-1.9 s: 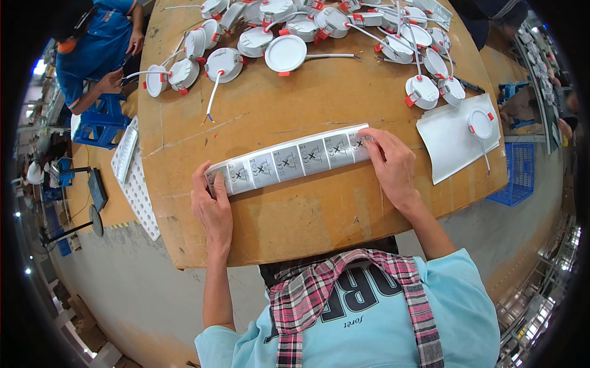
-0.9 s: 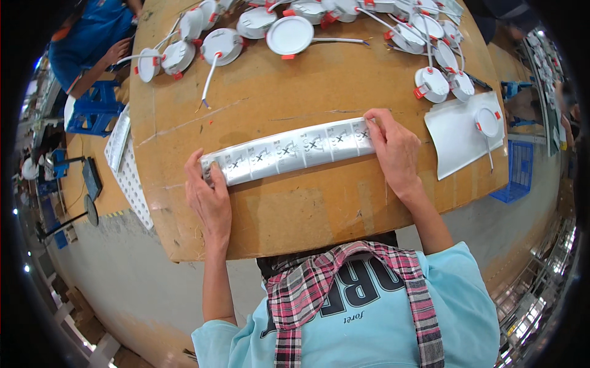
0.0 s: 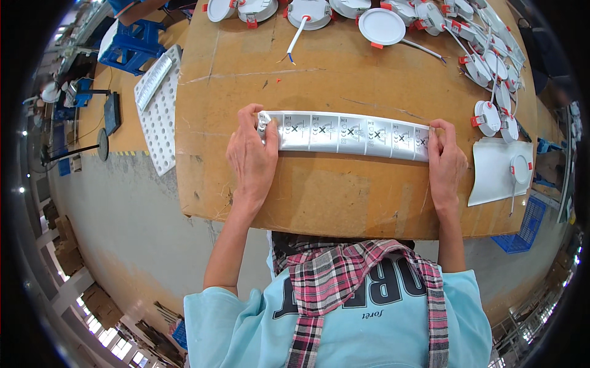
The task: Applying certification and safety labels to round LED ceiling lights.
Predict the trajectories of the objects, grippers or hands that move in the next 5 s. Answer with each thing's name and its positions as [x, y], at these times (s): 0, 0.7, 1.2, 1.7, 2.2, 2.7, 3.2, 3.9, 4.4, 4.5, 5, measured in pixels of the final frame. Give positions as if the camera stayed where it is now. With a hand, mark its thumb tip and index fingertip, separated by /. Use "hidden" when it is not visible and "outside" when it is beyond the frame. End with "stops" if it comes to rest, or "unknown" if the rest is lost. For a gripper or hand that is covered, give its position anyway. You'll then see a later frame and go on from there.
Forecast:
sheet of silver labels: [350, 134] [352, 132] [351, 131] [351, 131] [347, 128] [353, 127] [351, 131] [350, 122] [357, 114] [363, 118] [354, 163]
left hand: [270, 122]/[257, 110] [271, 128]/[285, 109] [286, 135]/[331, 147] [273, 134]/[322, 146] [277, 140]/[321, 147] [281, 145]/[321, 145] [274, 145]/[317, 146] [278, 149]/[316, 140] [325, 127]/[329, 121] [325, 126]/[326, 122] [297, 162]/[277, 156]
right hand: [433, 134]/[435, 127] [432, 130]/[435, 124] [431, 131]/[433, 123] [430, 129]/[434, 121] [390, 158]/[393, 131] [344, 179]/[338, 147] [409, 178]/[401, 154] [351, 162]/[344, 143] [368, 132]/[364, 125] [382, 129]/[380, 123] [428, 148]/[437, 146]

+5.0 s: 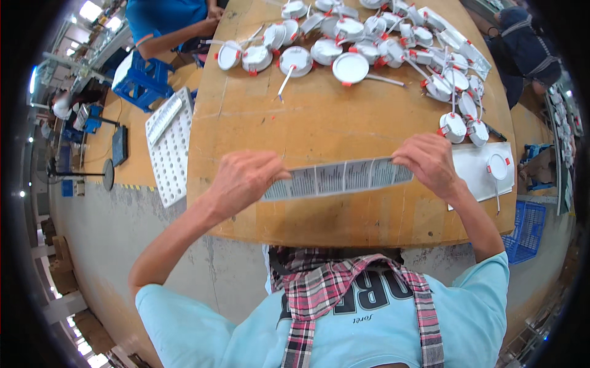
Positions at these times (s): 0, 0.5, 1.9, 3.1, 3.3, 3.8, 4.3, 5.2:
sheet of silver labels: [332, 178] [374, 167] [371, 159] [365, 169] [369, 170] [369, 170] [369, 170] [373, 166]
round white LED light with red clips and cable: [350, 68] [350, 68] [350, 68] [350, 68] [350, 68] [328, 71] [327, 132] [302, 115]
left hand: [287, 179]/[271, 175] [213, 176]/[215, 177] [356, 151]/[342, 121] [369, 165]/[377, 144] [373, 133]/[375, 109] [319, 62]/[320, 66] [334, 128]/[326, 108] [355, 103]/[348, 87]
right hand: [395, 160]/[402, 157] [435, 170]/[440, 169] [394, 128]/[384, 121] [388, 116]/[398, 101] [393, 99]/[398, 84] [383, 95]/[380, 90] [378, 96]/[373, 93] [372, 102]/[372, 91]

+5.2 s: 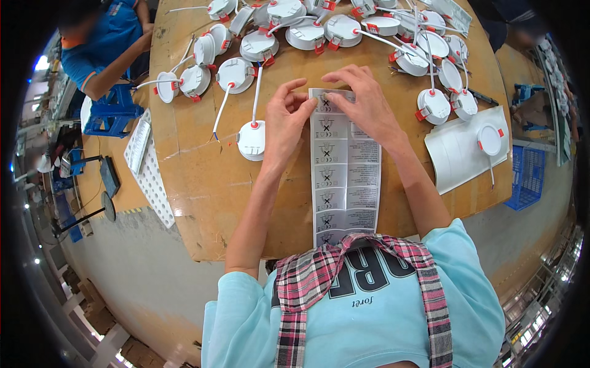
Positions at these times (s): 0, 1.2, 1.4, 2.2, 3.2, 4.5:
sheet of silver labels: [346, 167] [346, 168] [346, 168] [345, 169] [346, 168] [357, 159]
left hand: [313, 100]/[303, 81] [315, 98]/[319, 105] [320, 102]/[318, 105] [318, 105]/[314, 106] [322, 108]/[317, 109] [319, 103]/[319, 108]
right hand: [333, 95]/[330, 80] [330, 104]/[332, 103] [333, 107]/[334, 106] [336, 109]/[334, 110] [338, 110]/[334, 111] [335, 106]/[331, 104]

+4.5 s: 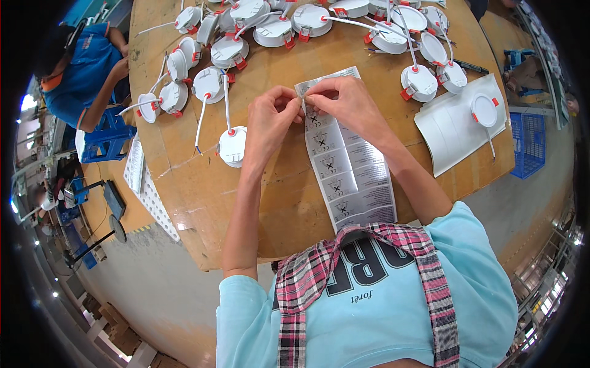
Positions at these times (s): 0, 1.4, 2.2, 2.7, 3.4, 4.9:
sheet of silver labels: [347, 149] [339, 152] [315, 156] [310, 164] [329, 156] [329, 156]
silver certification label: [326, 87] [321, 81] [307, 83] [301, 98] [178, 208] [319, 136]
left hand: [298, 98]/[300, 102] [282, 97]/[277, 99] [305, 91]/[298, 88] [300, 117]/[295, 110] [176, 204]/[175, 188] [299, 148]/[300, 141]
right hand: [314, 98]/[311, 97] [324, 79]/[320, 82] [317, 61]/[313, 56] [316, 49]/[294, 63] [247, 139]/[257, 123] [338, 139]/[336, 130]

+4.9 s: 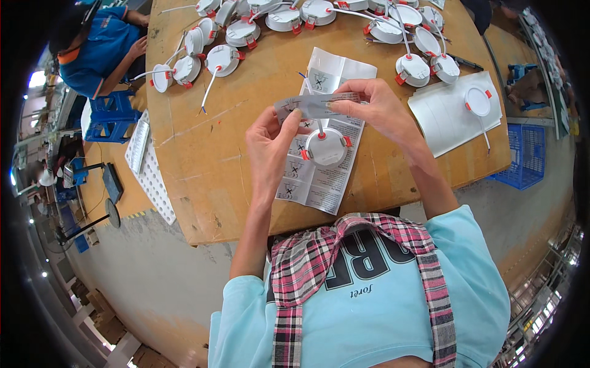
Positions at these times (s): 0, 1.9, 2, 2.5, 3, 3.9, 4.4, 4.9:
right hand: [334, 109]/[332, 104] [327, 95]/[321, 89] [326, 95]/[320, 88] [329, 95]/[320, 90] [330, 96]/[321, 89] [339, 96]/[330, 90] [332, 95]/[336, 94] [337, 95]/[338, 92]

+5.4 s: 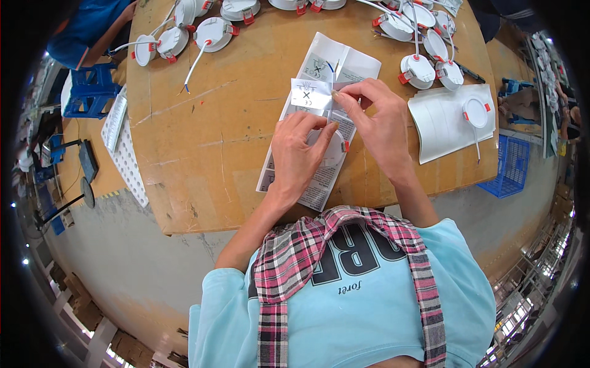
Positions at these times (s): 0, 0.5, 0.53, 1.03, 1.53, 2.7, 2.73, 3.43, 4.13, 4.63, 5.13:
round white LED light with red clips and cable: [328, 146] [329, 144] [329, 145] [328, 148] [324, 146] [322, 144] [322, 144] [317, 145] [317, 149] [315, 149] [322, 150]
silver certification label: [314, 97] [315, 100] [315, 100] [314, 102] [312, 103] [303, 99] [301, 99] [303, 93] [306, 95] [309, 93] [315, 94]
left hand: [332, 127]/[323, 125] [335, 130]/[326, 128] [335, 131]/[326, 128] [333, 129]/[325, 128] [306, 120]/[289, 114] [289, 101]/[289, 102] [288, 99]/[290, 100] [281, 93]/[286, 93] [285, 94]/[287, 93] [315, 116]/[266, 84] [325, 123]/[282, 87]
right hand: [339, 98]/[344, 96] [336, 100]/[342, 100] [337, 100]/[342, 100] [336, 101]/[342, 101] [334, 105]/[339, 102] [323, 73]/[320, 73] [323, 72]/[320, 73] [328, 89]/[315, 78] [328, 96]/[312, 80] [331, 96]/[317, 78] [337, 104]/[322, 73]

